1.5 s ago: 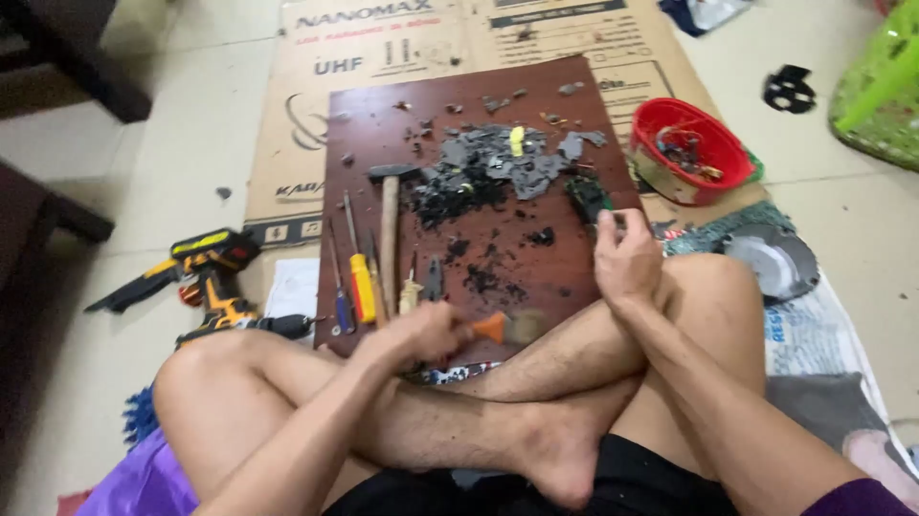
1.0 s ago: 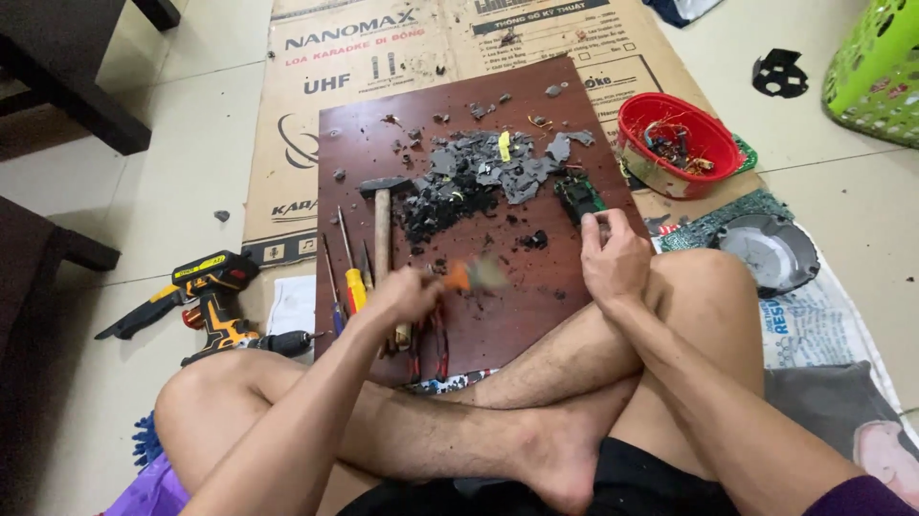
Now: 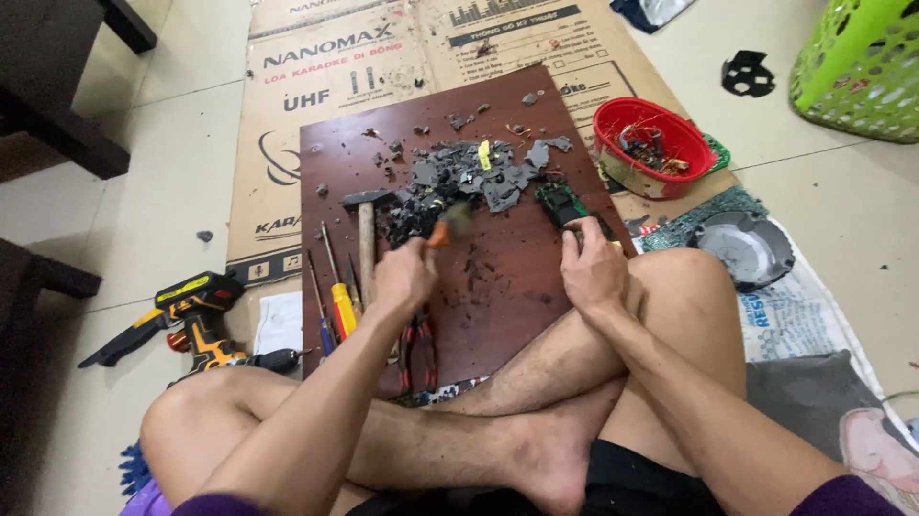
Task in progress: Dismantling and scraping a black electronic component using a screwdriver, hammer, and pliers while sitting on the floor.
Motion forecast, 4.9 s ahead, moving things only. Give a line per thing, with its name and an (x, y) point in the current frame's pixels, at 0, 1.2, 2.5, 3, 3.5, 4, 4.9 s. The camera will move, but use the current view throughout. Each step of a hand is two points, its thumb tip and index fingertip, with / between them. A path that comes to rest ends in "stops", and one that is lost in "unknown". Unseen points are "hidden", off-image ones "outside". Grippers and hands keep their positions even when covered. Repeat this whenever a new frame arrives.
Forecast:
orange-handled paintbrush: (444, 229) (225, 333) stops
black electronic component with green circuit board: (564, 206) (487, 296) (466, 308) stops
short screwdriver with cream wrapped handle: hidden (368, 317) (428, 346) (451, 323) (447, 312) (511, 297) (511, 255)
left hand: (436, 258)/(432, 257) (384, 327)/(381, 323) (441, 339)/(444, 341) (421, 328)/(427, 360) (437, 339)/(437, 357) (434, 342)/(436, 354) (425, 334)/(429, 335)
right hand: (566, 235)/(568, 231) (509, 309)/(517, 258) (436, 339)/(443, 326) (458, 316)/(459, 317) (447, 317)/(455, 322) (517, 306)/(538, 293) (515, 263)/(533, 252)

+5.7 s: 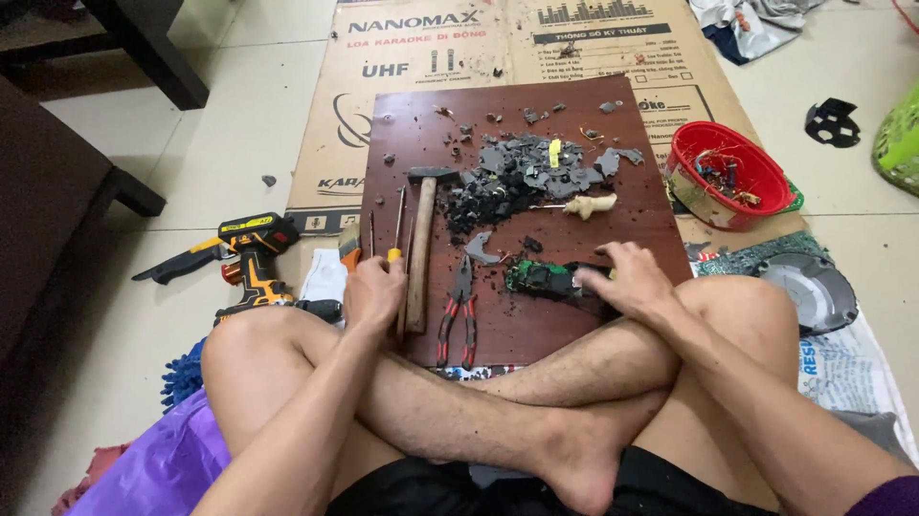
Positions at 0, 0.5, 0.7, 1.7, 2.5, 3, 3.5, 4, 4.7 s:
black electronic component with green circuit board: (557, 281) (560, 283) (556, 286) (570, 267) (568, 266) (565, 254) (523, 248) stops
short screwdriver with cream wrapped handle: (586, 206) (586, 206) (586, 206) (586, 206) (586, 206) (586, 206) (581, 207) (598, 187) (591, 221)
blue-handled screwdriver: (372, 238) (373, 256) (382, 258) (351, 279) stops
left hand: (398, 264)/(397, 273) (389, 297)/(373, 290) (395, 299)/(381, 294) (414, 292)/(379, 276) (401, 282)/(372, 274) (447, 306)/(435, 298) (450, 305)/(437, 298) (436, 307)/(424, 291) (441, 309)/(425, 290)
right hand: (582, 277)/(598, 255) (577, 311)/(599, 269) (575, 323)/(592, 273) (582, 297)/(608, 272) (580, 297)/(607, 271) (579, 283)/(603, 260) (575, 209)/(583, 199) (589, 202)/(623, 188) (566, 235)/(592, 224)

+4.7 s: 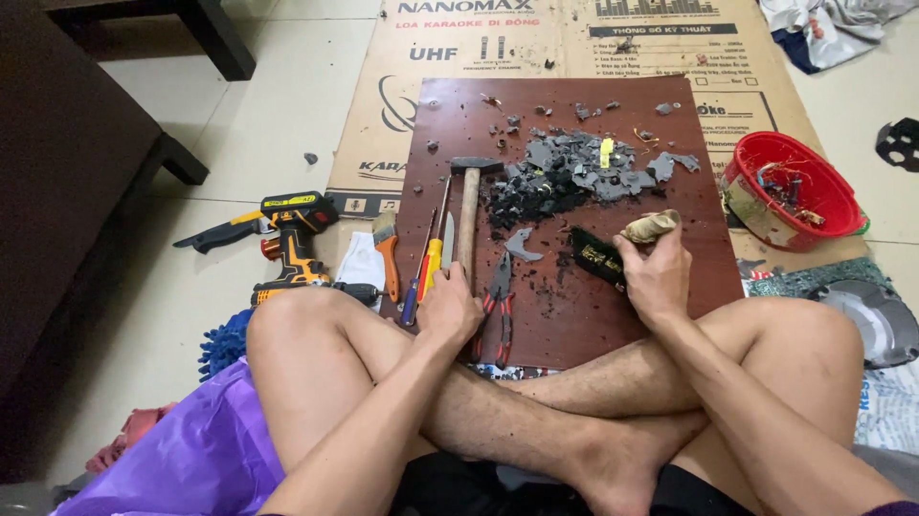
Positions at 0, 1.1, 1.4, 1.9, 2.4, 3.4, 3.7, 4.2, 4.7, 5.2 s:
short screwdriver with cream wrapped handle: (648, 228) (629, 221) (624, 233) (637, 233) (624, 233) (615, 225) (616, 225) (620, 221) (611, 224) (613, 233)
wooden-handled hammer: (468, 225) (468, 225) (468, 225) (468, 225) (468, 225) (604, 193) (606, 217) (615, 223) (606, 192) (601, 240)
left hand: (475, 304)/(460, 284) (475, 303)/(460, 282) (475, 301)/(460, 283) (475, 301)/(460, 282) (476, 301)/(460, 281) (611, 257)/(585, 262) (596, 273)/(576, 288) (583, 291)/(558, 296) (582, 249)/(564, 264) (577, 291)/(550, 298)
right hand: (615, 241)/(644, 231) (605, 239)/(625, 229) (597, 244)/(626, 237) (607, 247)/(627, 237) (601, 243)/(614, 234) stops

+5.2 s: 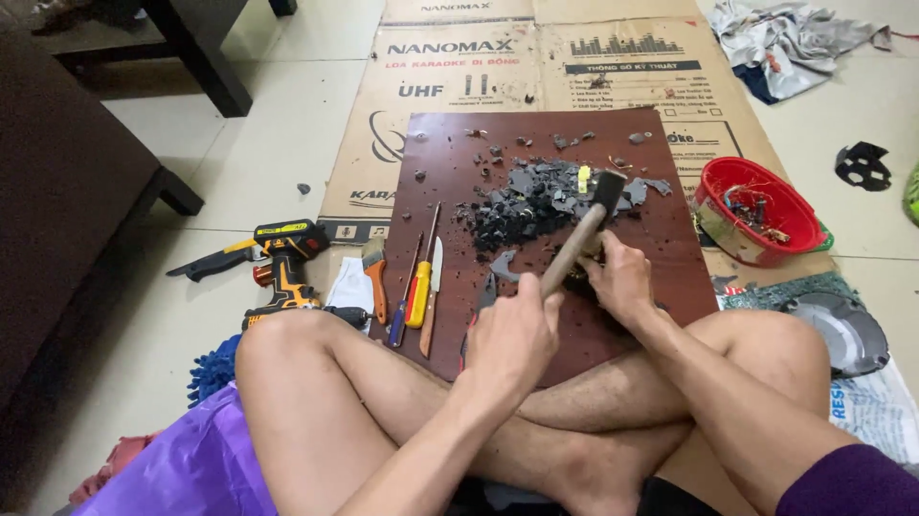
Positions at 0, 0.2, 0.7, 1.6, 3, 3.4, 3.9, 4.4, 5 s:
black electronic component with green circuit board: (582, 284) (582, 284) (582, 284) (602, 286) (591, 271) (592, 284) (579, 288) (572, 289) (566, 296)
short screwdriver with cream wrapped handle: (592, 248) (589, 241) (592, 253) hidden (554, 239) (552, 261) (550, 293) (538, 307) (524, 324)
wooden-handled hammer: (572, 249) (587, 190) (570, 252) (509, 268) stops
left hand: (556, 300)/(532, 308) (576, 262)/(549, 269) (552, 305)/(530, 312) (588, 301)/(579, 251) (567, 219)/(555, 232) (579, 288)/(566, 284) (559, 301)/(542, 311) (538, 299)/(539, 297) (529, 333)/(531, 316)
right hand: (583, 262)/(591, 250) (580, 264)/(588, 250) (590, 272)/(593, 256) (603, 318)/(616, 296) (598, 322)/(612, 296) (596, 323)/(607, 296) (580, 336)/(597, 298) (565, 339)/(590, 323) (575, 346)/(599, 318)

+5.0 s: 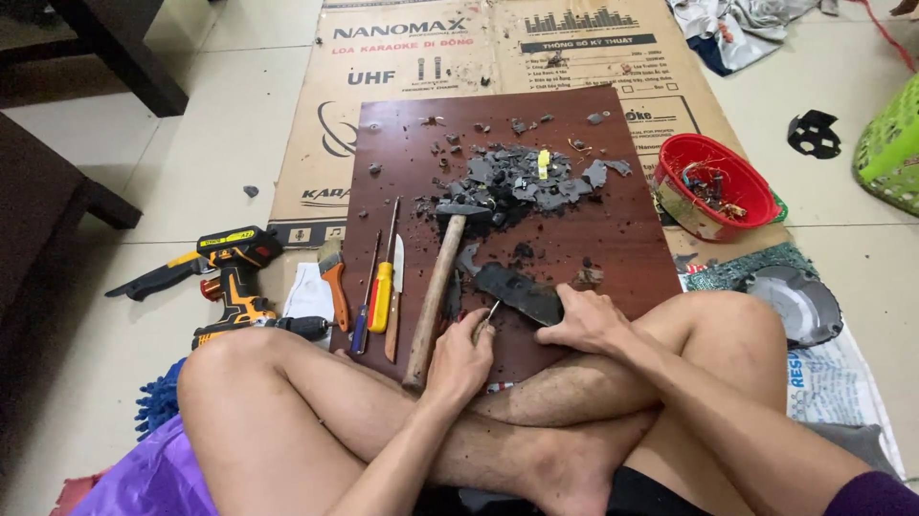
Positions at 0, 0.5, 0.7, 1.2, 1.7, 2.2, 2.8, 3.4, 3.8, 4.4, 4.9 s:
black electronic component with green circuit board: (520, 294) (525, 284) (523, 284) (521, 284) (517, 289) (506, 291) (583, 275) (564, 287) (558, 290) (551, 285) (538, 288)
short screwdriver with cream wrapped handle: (484, 322) (498, 297) (498, 298) (500, 301) (493, 304) (489, 303) (483, 300) (497, 297) (504, 291) hidden hidden
left hand: (489, 332)/(490, 314) (494, 311)/(500, 293) (497, 303)/(505, 290) (497, 301)/(506, 321) (498, 308)/(482, 319) (500, 329)/(487, 338) (483, 311)/(461, 312) (496, 309)/(490, 299) (502, 299)/(506, 291) (512, 297)/(515, 295) (515, 294)/(490, 300)
right hand: (537, 340)/(560, 309) (535, 332)/(557, 305) (533, 331)/(563, 303) (524, 327)/(556, 304) (530, 330)/(563, 299) (532, 319)/(557, 300) (589, 258)/(584, 288) (569, 302)/(584, 293) (568, 303)/(591, 310) (559, 308)/(579, 294) (556, 328)/(579, 291)

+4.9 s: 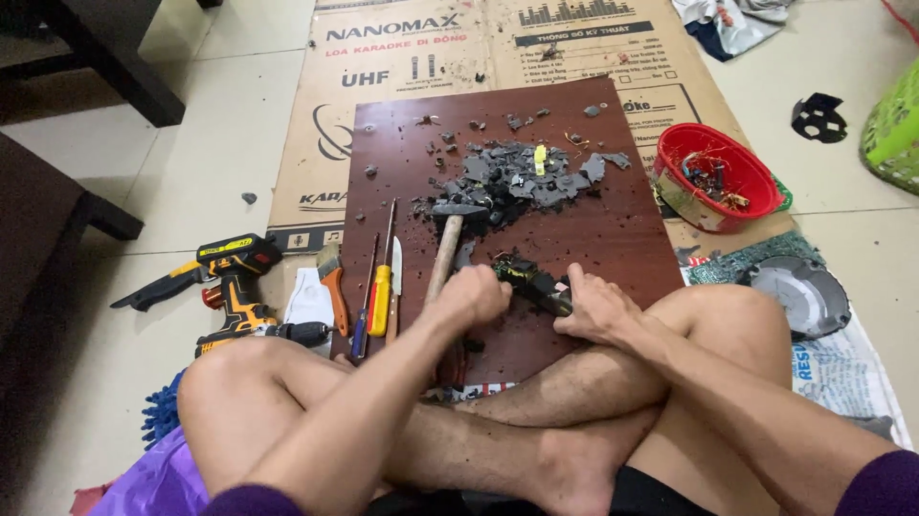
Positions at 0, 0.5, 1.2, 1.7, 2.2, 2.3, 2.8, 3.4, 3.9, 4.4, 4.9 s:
black electronic component with green circuit board: (534, 285) (520, 284) (524, 280) (561, 275) (559, 275) (558, 275) (547, 290) (549, 288) (556, 267) (554, 259) (550, 259)
wooden-handled hammer: (442, 264) (442, 264) (442, 264) (442, 264) (442, 264) (442, 264) (442, 264) (442, 264) (442, 264) (427, 270) (389, 259)
yellow-handled screwdriver: (381, 285) (381, 285) (381, 285) (381, 285) (381, 285) (381, 285) (379, 281) (427, 302) (382, 281) (390, 293) (390, 293)
left hand: (510, 292)/(486, 299) (487, 281)/(489, 309) (507, 303)/(498, 312) (373, 305)/(367, 307) (382, 326)/(356, 314) (391, 320)/(362, 308) (366, 298)/(364, 313) (426, 327)/(420, 336) (386, 302)/(380, 305) (425, 337)/(426, 303) (424, 331)/(414, 326)
right hand: (554, 325)/(576, 286) (528, 331)/(564, 294) (529, 333)/(567, 294) (564, 272)/(565, 292) (561, 284)/(559, 285) (556, 286)/(554, 281) (540, 294)/(546, 297) (543, 280)/(557, 300) (550, 301)/(593, 279) (561, 296)/(591, 264) (552, 293)/(587, 265)

